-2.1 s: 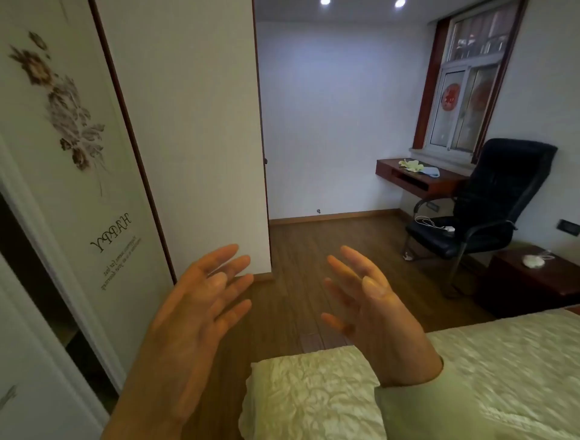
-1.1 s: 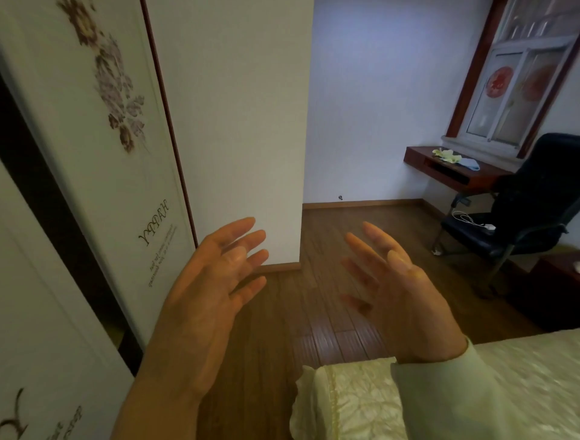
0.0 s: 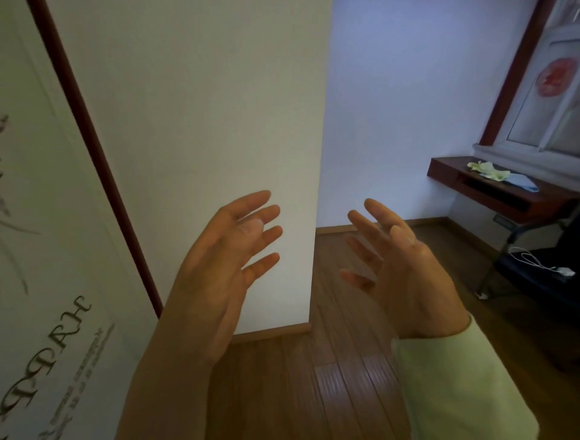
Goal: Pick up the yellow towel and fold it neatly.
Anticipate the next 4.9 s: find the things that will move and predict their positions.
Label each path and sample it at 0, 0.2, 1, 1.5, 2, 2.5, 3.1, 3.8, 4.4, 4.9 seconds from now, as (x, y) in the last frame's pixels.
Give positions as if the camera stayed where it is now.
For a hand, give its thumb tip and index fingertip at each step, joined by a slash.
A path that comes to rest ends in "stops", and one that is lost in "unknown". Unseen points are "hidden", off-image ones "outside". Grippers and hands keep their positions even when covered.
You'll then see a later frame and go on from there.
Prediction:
left hand: (250, 226)/(265, 196) (269, 165)/(280, 152) (388, 120)/(391, 116) (431, 119)/(437, 115) (448, 112)/(453, 108) (467, 111)/(471, 108) (483, 111)/(486, 109) (482, 130)/(485, 129) (478, 157)/(480, 155) (480, 162)/(482, 162)
right hand: (368, 225)/(357, 202) (350, 165)/(343, 157) (429, 122)/(423, 118) (459, 124)/(462, 121) (469, 117)/(473, 113) (484, 113)/(486, 112) (498, 111)/(500, 111) (496, 129)/(496, 130) (492, 150)/(492, 152) (493, 155)/(492, 156)

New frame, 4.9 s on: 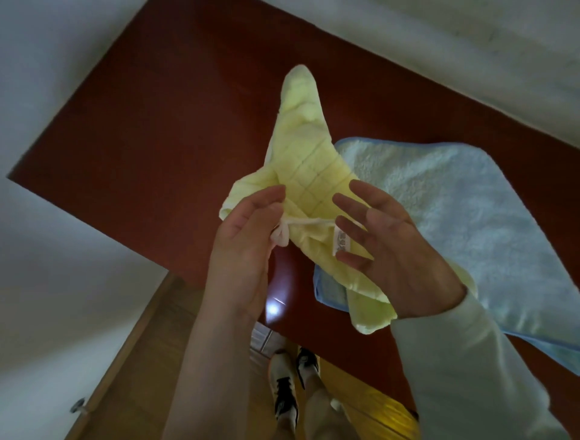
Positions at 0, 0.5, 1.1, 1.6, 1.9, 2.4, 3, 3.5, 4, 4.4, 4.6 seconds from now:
yellow towel: (313, 200) (342, 230) hidden hidden hidden hidden hidden hidden hidden hidden hidden
left hand: (277, 207)/(287, 191) (279, 115)/(282, 57) unknown
right hand: (366, 220)/(345, 183) (499, 122)/(431, 41) unknown

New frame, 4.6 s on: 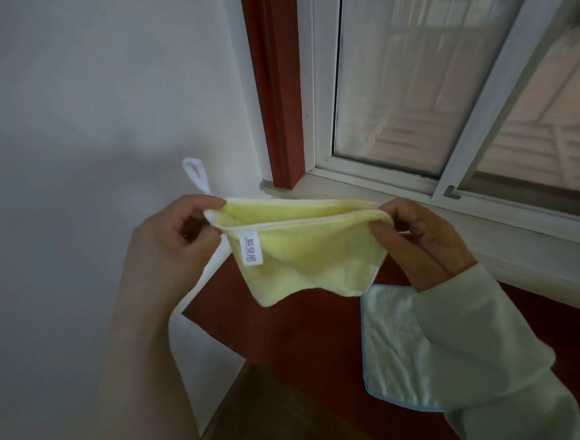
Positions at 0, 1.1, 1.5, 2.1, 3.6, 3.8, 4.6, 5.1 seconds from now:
yellow towel: (304, 247) (352, 248) (361, 275) (380, 267) (397, 278) (395, 289) (406, 270) (416, 258)
left hand: (214, 225)/(226, 205) (238, 212)/(250, 204) (292, 217)/(303, 212) (370, 222)/(355, 182) (397, 221)/(413, 205) (406, 234)/(422, 219) (405, 262)/(390, 230) (367, 303)/(358, 283)
right hand: (372, 221)/(373, 230) (452, 203)/(456, 205) (418, 221)/(421, 201) (372, 226)/(397, 172) (441, 272)/(465, 134) (422, 262)/(414, 156) (415, 203)/(409, 182) (466, 179)/(464, 160)

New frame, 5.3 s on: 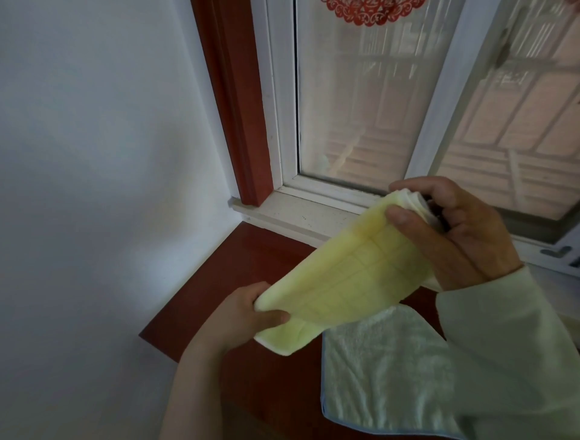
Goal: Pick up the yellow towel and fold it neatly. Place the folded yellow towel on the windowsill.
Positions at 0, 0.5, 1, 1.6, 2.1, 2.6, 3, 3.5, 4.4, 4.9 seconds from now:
yellow towel: (344, 274) (340, 268) (339, 291) (306, 266) (286, 252) (294, 267) (305, 286) (317, 279) (350, 260) (441, 335)
left hand: (287, 316)/(281, 308) (290, 291)/(284, 255) (306, 325)/(336, 268) (306, 263)/(300, 234) (273, 249)/(286, 232) (240, 236)/(249, 225) (273, 271)/(287, 243) (270, 240)/(280, 236) (328, 252)/(319, 222) (405, 321)/(404, 273)
right hand: (390, 211)/(391, 194) (401, 212)/(410, 194) (368, 225)/(375, 203) (307, 256)/(307, 230) (278, 324)/(279, 232) (325, 262)/(302, 233) (331, 266)/(310, 245) (364, 243)/(351, 213) (386, 287)/(410, 188) (501, 365)/outside

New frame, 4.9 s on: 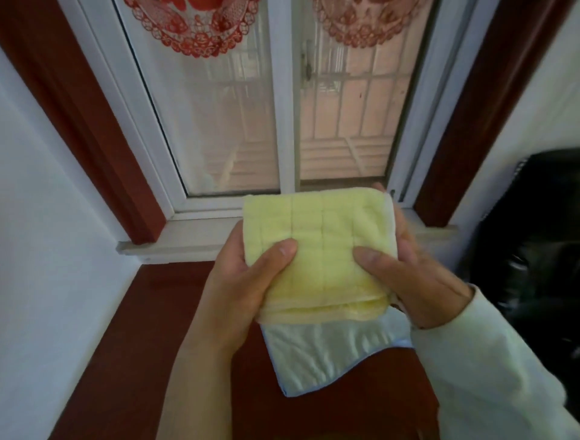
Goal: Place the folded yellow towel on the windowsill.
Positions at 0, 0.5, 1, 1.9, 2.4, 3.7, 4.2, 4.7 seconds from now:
yellow towel: (320, 254) outside hidden hidden hidden hidden hidden hidden
left hand: (294, 252)/(287, 227) outside unknown
right hand: (355, 255)/(381, 182) outside unknown

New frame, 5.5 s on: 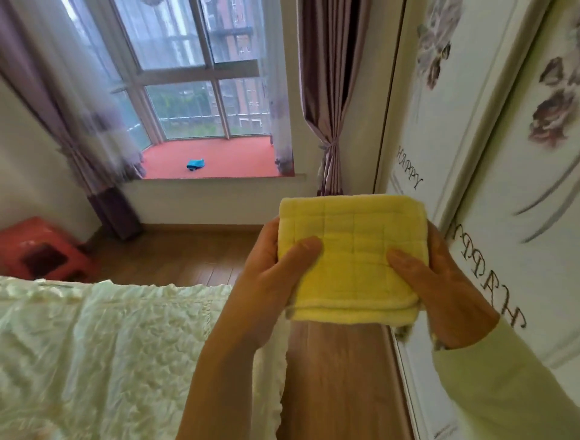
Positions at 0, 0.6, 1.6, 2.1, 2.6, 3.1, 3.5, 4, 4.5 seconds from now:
yellow towel: (353, 258) (295, 133) (224, 86) (193, 92) (181, 98) (180, 115) (187, 143) (194, 159) (195, 159)
left hand: (311, 243)/(306, 217) (275, 129)/(274, 124) (214, 84)/(209, 83) (183, 87)/(181, 86) (172, 95)/(170, 92) (172, 114)/(172, 113) (182, 142)/(181, 141) (188, 159)/(187, 157) (190, 159)/(189, 157)
right hand: (398, 252)/(406, 212) (311, 126)/(317, 108) (233, 84)/(230, 75) (201, 93)/(200, 87) (187, 98)/(189, 93) (185, 113)/(186, 110) (191, 142)/(194, 140) (199, 158)/(202, 157) (201, 157)/(203, 156)

